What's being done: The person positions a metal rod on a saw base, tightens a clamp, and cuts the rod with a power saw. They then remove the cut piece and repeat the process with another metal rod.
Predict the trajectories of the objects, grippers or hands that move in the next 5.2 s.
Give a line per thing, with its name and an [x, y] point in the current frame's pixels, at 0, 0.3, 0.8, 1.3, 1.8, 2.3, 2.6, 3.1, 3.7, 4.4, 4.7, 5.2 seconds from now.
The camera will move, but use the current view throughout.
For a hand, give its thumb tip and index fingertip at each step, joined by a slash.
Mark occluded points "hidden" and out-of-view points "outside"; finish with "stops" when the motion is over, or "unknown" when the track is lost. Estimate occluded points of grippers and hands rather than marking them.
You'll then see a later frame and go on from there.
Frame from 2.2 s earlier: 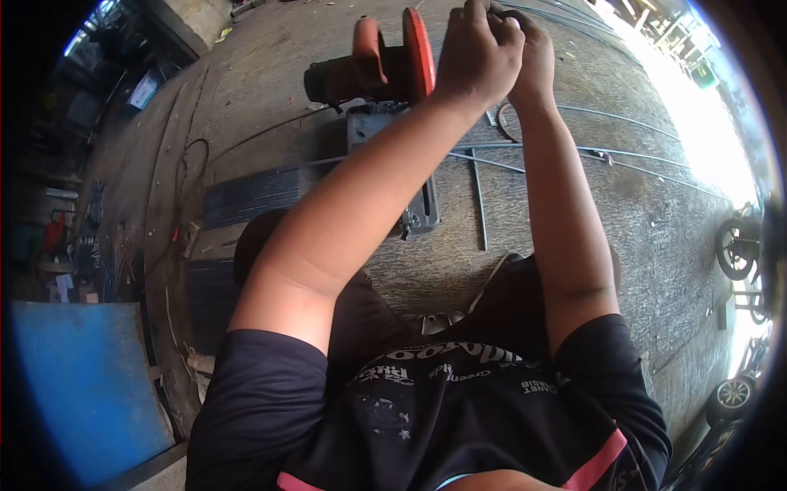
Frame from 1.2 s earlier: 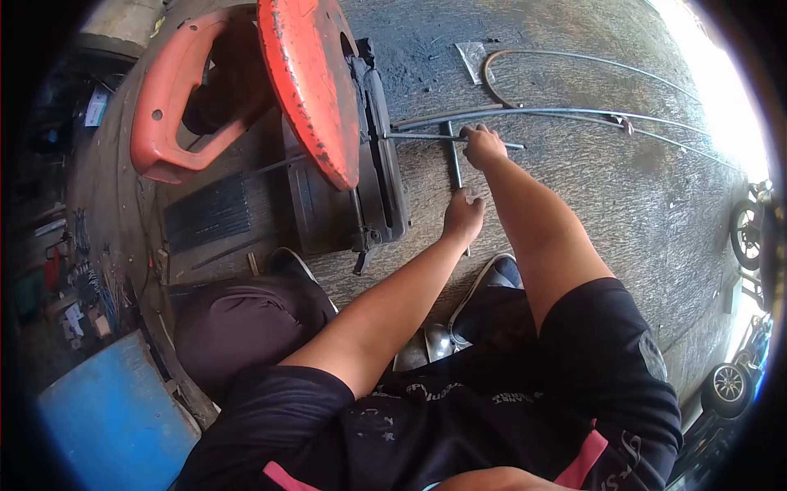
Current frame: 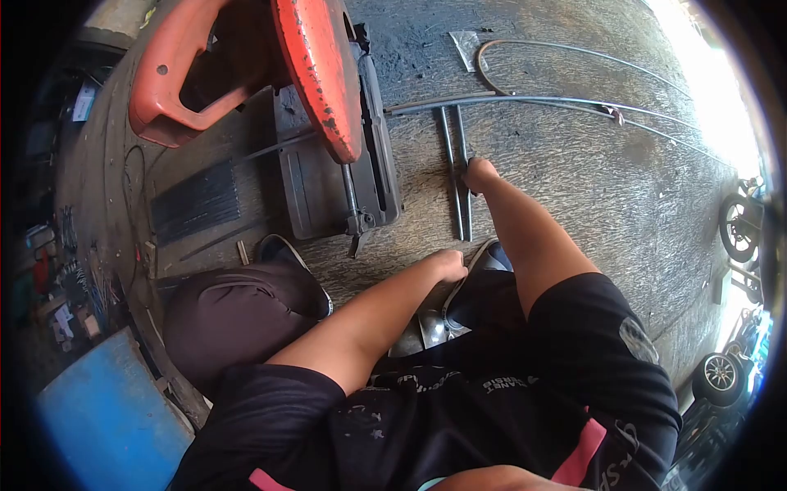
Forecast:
short steel rod: [466, 172] [465, 172] [460, 173] [446, 179] stops
left hand: [463, 272]/[458, 267] [461, 270]/[456, 265] [455, 267]/[449, 262] [435, 271]/[430, 272] [340, 239]/[345, 242] [366, 249]/[355, 247] [360, 256]/[358, 258] [365, 251]/[362, 252] [362, 246]/[359, 248] stops
right hand: [462, 179]/[472, 179] [463, 179]/[471, 179] [458, 178]/[466, 175] [432, 234]/[449, 228] [363, 250]/[379, 244] [368, 252]/[386, 241] [365, 251]/[376, 230] [365, 250]/[369, 241] [363, 248]/[363, 244] [363, 240]/[361, 238] [366, 231]/[356, 235] [365, 237]/[363, 244]

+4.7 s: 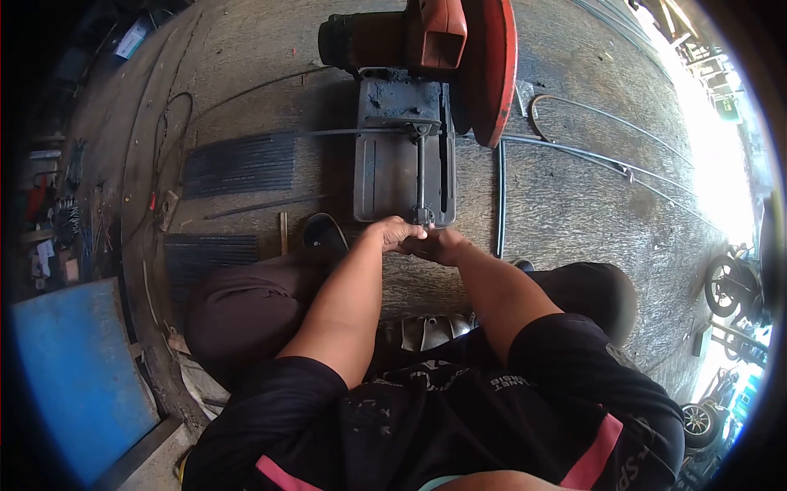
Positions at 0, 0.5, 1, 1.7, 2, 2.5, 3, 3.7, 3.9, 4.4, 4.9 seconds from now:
left hand: [423, 234]/[423, 235] [424, 234]/[425, 235] [424, 235]/[425, 235] [418, 234]/[423, 236] [409, 233]/[417, 238] [413, 218]/[412, 229] [410, 212]/[392, 215] [408, 227]/[371, 223] [386, 222]/[356, 227] [416, 224]/[386, 208] [434, 230]/[400, 210]
right hand: [423, 228]/[411, 230] [420, 233]/[412, 241] [423, 229]/[412, 237] [421, 230]/[417, 236] [419, 234]/[439, 241] [430, 258]/[415, 252] [467, 238]/[470, 245] [458, 240]/[461, 244] stops

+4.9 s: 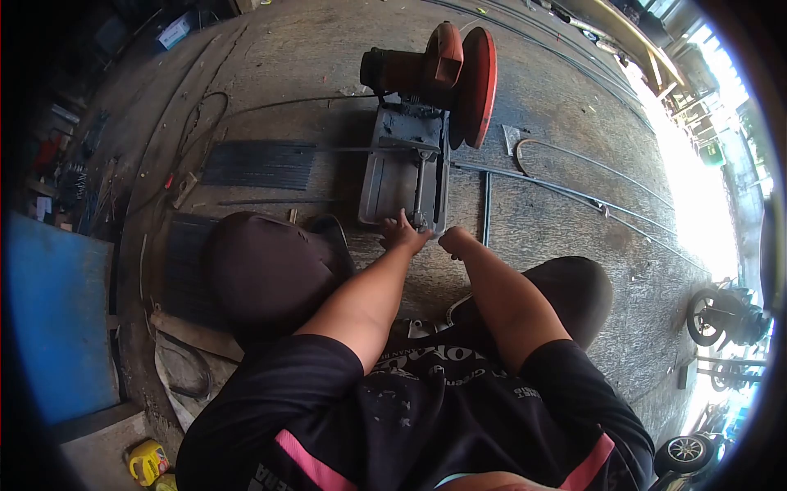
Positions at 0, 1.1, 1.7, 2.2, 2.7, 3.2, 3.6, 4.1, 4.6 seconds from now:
left hand: [427, 230]/[400, 211] [423, 237]/[405, 206] [420, 238]/[397, 206] [399, 224]/[374, 216] [396, 225]/[368, 215] [396, 230]/[368, 214] [429, 237]/[399, 209] [383, 227]/[364, 228] [397, 226]/[372, 227]
right hand: [444, 241]/[448, 250] [443, 241]/[446, 246] [442, 239]/[446, 243] [438, 250]/[435, 253] [448, 250]/[451, 255] [447, 248]/[448, 252] [443, 240]/[445, 245] [435, 251]/[430, 254] [441, 248]/[440, 250]

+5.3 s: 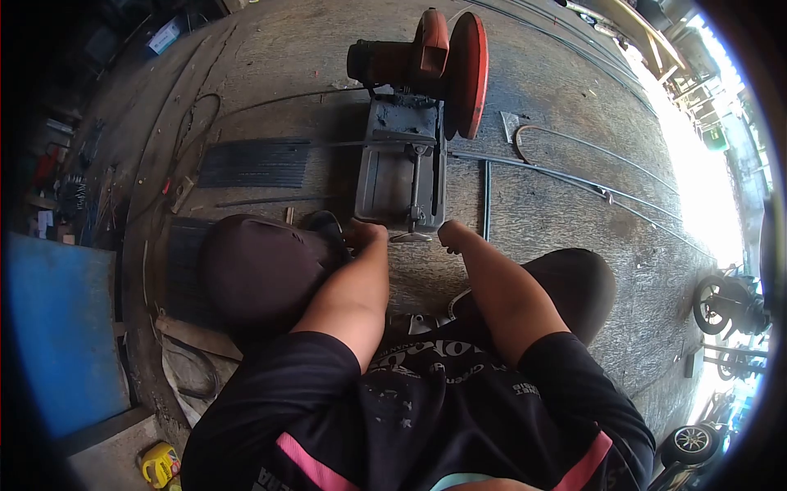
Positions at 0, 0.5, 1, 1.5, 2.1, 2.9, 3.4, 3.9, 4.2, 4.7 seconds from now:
short steel rod: [370, 144] [370, 144] [370, 144] [370, 144] [366, 140] [360, 101] [448, 121] [456, 82] [424, 91] [385, 87]
left hand: [364, 216]/[338, 230] [367, 214]/[345, 225] [393, 211]/[365, 214] [351, 182]/[351, 188] [333, 145]/[339, 144] [355, 73]/[359, 83] [461, 112]/[463, 108] [460, 76]/[473, 62] outside outside
right hand: [442, 243]/[447, 246] [441, 245]/[444, 249] [430, 244]/[426, 242] [382, 172]/[376, 173] [382, 139]/[370, 145] [378, 127]/[382, 118] [419, 164]/[428, 158] [453, 110]/[434, 119] [422, 120]/[410, 127] [403, 139]/[379, 154]

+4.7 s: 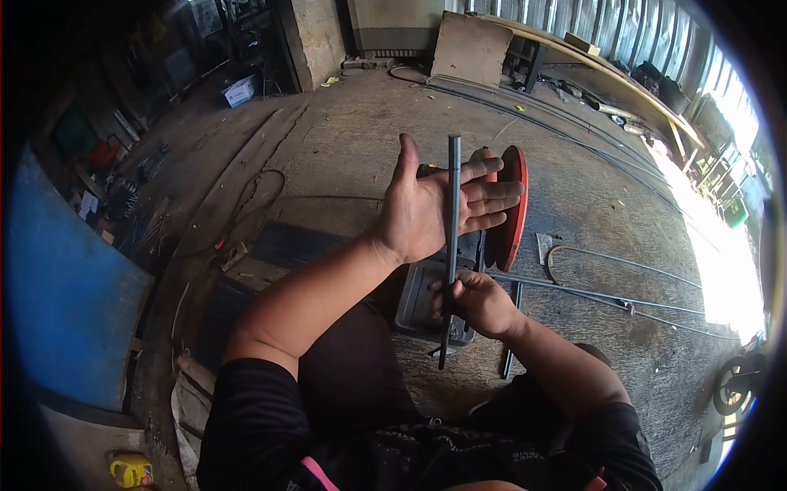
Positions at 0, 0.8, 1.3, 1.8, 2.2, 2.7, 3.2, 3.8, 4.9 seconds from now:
short steel rod: [451, 255] [458, 259] [464, 242] [518, 214] [534, 232] [459, 257] [456, 260] [453, 262] [516, 284]
left hand: [397, 135]/[503, 165] [415, 141]/[511, 173] [478, 209]/[469, 209] [432, 161]/[453, 176] [486, 188]/[510, 212] [495, 213]/[515, 209] [475, 222]/[511, 192] [478, 222]/[514, 200] [536, 250]/[529, 246]
right hand: [454, 282]/[433, 289] [454, 286]/[442, 286] [466, 268]/[459, 265] [551, 219]/[533, 199] [516, 243]/[516, 241] [449, 286]/[460, 282] [449, 292]/[460, 278] [448, 291]/[448, 287] [537, 265]/[513, 275]

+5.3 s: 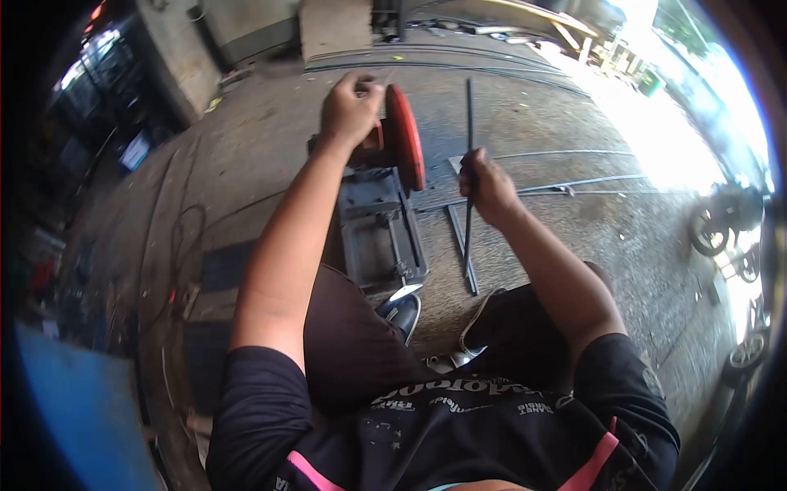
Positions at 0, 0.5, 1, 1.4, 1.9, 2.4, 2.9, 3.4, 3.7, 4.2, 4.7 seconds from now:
short steel rod: [470, 182] [457, 241] [445, 259] [442, 256] [440, 252] [437, 252] [446, 249] [443, 251] stops
left hand: [377, 87]/[371, 81] [372, 91]/[378, 105] [380, 105]/[374, 105] stops
right hand: [480, 151]/[463, 163] [459, 215]/[455, 226] [439, 233]/[434, 248] [435, 230]/[430, 245] [431, 228]/[427, 243] [426, 230]/[423, 241] [439, 227]/[436, 242] [435, 229]/[434, 244] [432, 228]/[431, 243] [430, 230]/[431, 243] [424, 234]/[426, 240]

